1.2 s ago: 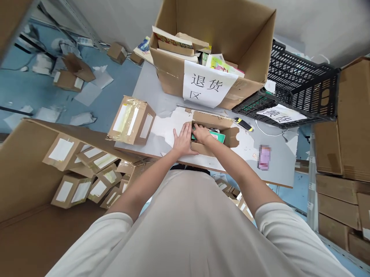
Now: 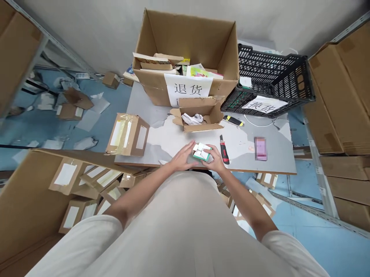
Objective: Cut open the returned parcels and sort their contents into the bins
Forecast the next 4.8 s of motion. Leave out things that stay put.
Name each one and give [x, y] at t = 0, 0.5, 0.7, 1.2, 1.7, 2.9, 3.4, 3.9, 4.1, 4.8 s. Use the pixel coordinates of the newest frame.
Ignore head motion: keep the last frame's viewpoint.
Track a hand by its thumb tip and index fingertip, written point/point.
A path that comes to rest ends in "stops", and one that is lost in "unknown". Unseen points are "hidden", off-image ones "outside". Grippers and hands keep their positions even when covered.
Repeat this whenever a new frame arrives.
green and white product box: [201, 153] [202, 157] [204, 155] [197, 146] [204, 147] [203, 153] [204, 147] [204, 152] [204, 152] [201, 155]
left hand: [198, 160]/[197, 141] [203, 166]/[203, 144] [205, 165]/[207, 144] [187, 146]/[184, 134] [186, 144]/[192, 147] [205, 166]/[200, 146] [203, 154]/[204, 142] [199, 155]/[200, 146] [204, 165]/[204, 147] [206, 163]/[203, 148]
right hand: [202, 161]/[202, 151] [201, 164]/[202, 150] [200, 164]/[207, 146] [211, 160]/[219, 147] [207, 155]/[210, 140] [210, 144]/[210, 136] [211, 160]/[200, 154] [215, 159]/[207, 158] [212, 160]/[207, 157] [209, 160]/[203, 156]

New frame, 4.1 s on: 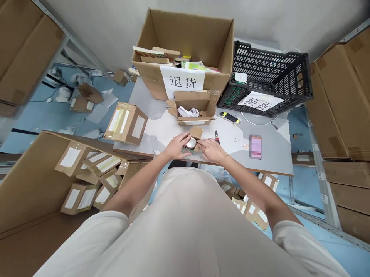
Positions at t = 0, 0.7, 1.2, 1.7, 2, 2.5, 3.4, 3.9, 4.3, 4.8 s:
green and white product box: [193, 142] [191, 145] [191, 141] [189, 136] [188, 133] [185, 126] [185, 126] [188, 136] [185, 140] [187, 140]
pink thermos bottle: [191, 143] [190, 144] [198, 123] [200, 110] [202, 112] [202, 117] [201, 123] [204, 133] [192, 138] hidden
left hand: [191, 153]/[193, 137] [195, 153]/[193, 138] [195, 155]/[184, 124] [178, 129]/[196, 127] [180, 133]/[190, 122] [179, 139]/[194, 134] [171, 130]/[194, 134] [191, 156]/[191, 132] [188, 152]/[189, 136] [190, 150]/[189, 135]
right hand: [200, 150]/[196, 147] [195, 148]/[189, 143] [204, 116]/[205, 106] [223, 78]/[219, 78] [220, 82]/[219, 82] [227, 83]/[218, 84] [216, 117]/[212, 92] [211, 140]/[218, 123] [195, 149]/[192, 134] [189, 154]/[187, 141]

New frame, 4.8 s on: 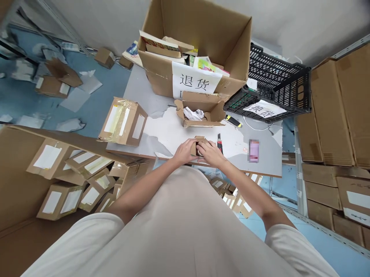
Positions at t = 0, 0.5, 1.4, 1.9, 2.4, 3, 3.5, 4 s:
green and white product box: [198, 148] [202, 147] [200, 150] [202, 149] [232, 118] [260, 88] [264, 87] [264, 87]
left hand: [199, 157]/[199, 142] [199, 157]/[199, 146] [198, 158]/[199, 148] [193, 131]/[197, 121] [189, 127]/[192, 125] [185, 140]/[181, 128] [182, 139]/[175, 126] [183, 135]/[179, 122]
right hand: [197, 161]/[196, 148] [211, 150]/[208, 147] [202, 161]/[200, 155] [202, 158]/[199, 153] unknown

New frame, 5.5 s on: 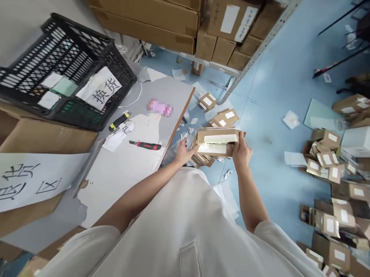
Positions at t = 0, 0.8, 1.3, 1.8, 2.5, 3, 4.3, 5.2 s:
taped cardboard parcel with white labels: [64, 271] [64, 271] [64, 270] [64, 265] [119, 178] [121, 177] [125, 173] [120, 177]
left hand: [197, 148]/[189, 138] [113, 195]/[110, 194] outside outside [103, 206]/[94, 204] [119, 200]/[105, 202] [123, 200]/[117, 197] [93, 209]/[105, 205]
right hand: [238, 142]/[240, 132] [164, 143]/[159, 136] [69, 238]/[53, 237] [39, 256]/[37, 249] [131, 170]/[134, 164] [137, 167]/[129, 162] [139, 167]/[129, 158] [116, 160]/[123, 160]

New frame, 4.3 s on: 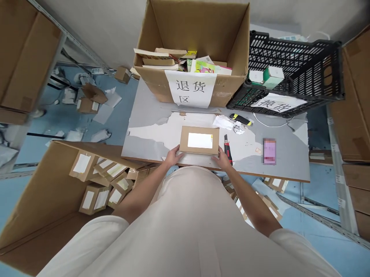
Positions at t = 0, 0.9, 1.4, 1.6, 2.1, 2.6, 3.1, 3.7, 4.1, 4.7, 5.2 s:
red and black utility knife: [228, 150] [228, 150] [228, 150] [228, 150] [228, 150] [228, 150] [228, 150] [227, 147] [223, 129] [198, 137] [202, 140]
left hand: [184, 155]/[182, 146] [179, 141]/[180, 144] [179, 155]/[182, 147] [182, 152]/[182, 146] [183, 142]/[183, 140] [184, 158]/[183, 150] [186, 143]/[182, 143] [195, 150]/[197, 142] [196, 151]/[196, 142] stops
right hand: [212, 157]/[216, 145] [219, 142]/[216, 143] [214, 157]/[213, 144] [213, 155]/[213, 143] [216, 146]/[213, 150] [212, 163]/[214, 149] [217, 142]/[217, 147] [224, 156]/[230, 147] [227, 139]/[226, 125] [205, 139]/[192, 135] [206, 140]/[193, 136]

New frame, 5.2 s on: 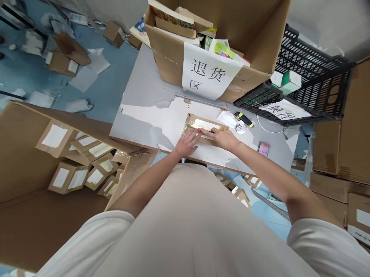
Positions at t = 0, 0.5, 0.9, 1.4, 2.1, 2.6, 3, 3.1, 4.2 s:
taped cardboard parcel with white labels: [205, 129] [204, 131] [203, 130] [206, 131] [210, 123] [208, 134] [202, 135] stops
red and black utility knife: [207, 134] [230, 146] [240, 152] [220, 142] [221, 170] [215, 155] [211, 161] [212, 173] [218, 161]
left hand: [197, 147]/[201, 135] [194, 141]/[203, 136] [198, 142]/[204, 134] [204, 143]/[206, 119] [207, 138]/[206, 113] [203, 145]/[197, 128] [193, 145]/[193, 132] [194, 138]/[194, 128] [193, 139]/[199, 121]
right hand: [213, 135]/[199, 128] [251, 152]/[233, 142] [249, 161]/[251, 148] [230, 161]/[232, 143] [224, 183]/[228, 170] [216, 142]/[216, 140] [214, 147]/[216, 144] [214, 157]/[214, 154] [225, 156]/[234, 144]

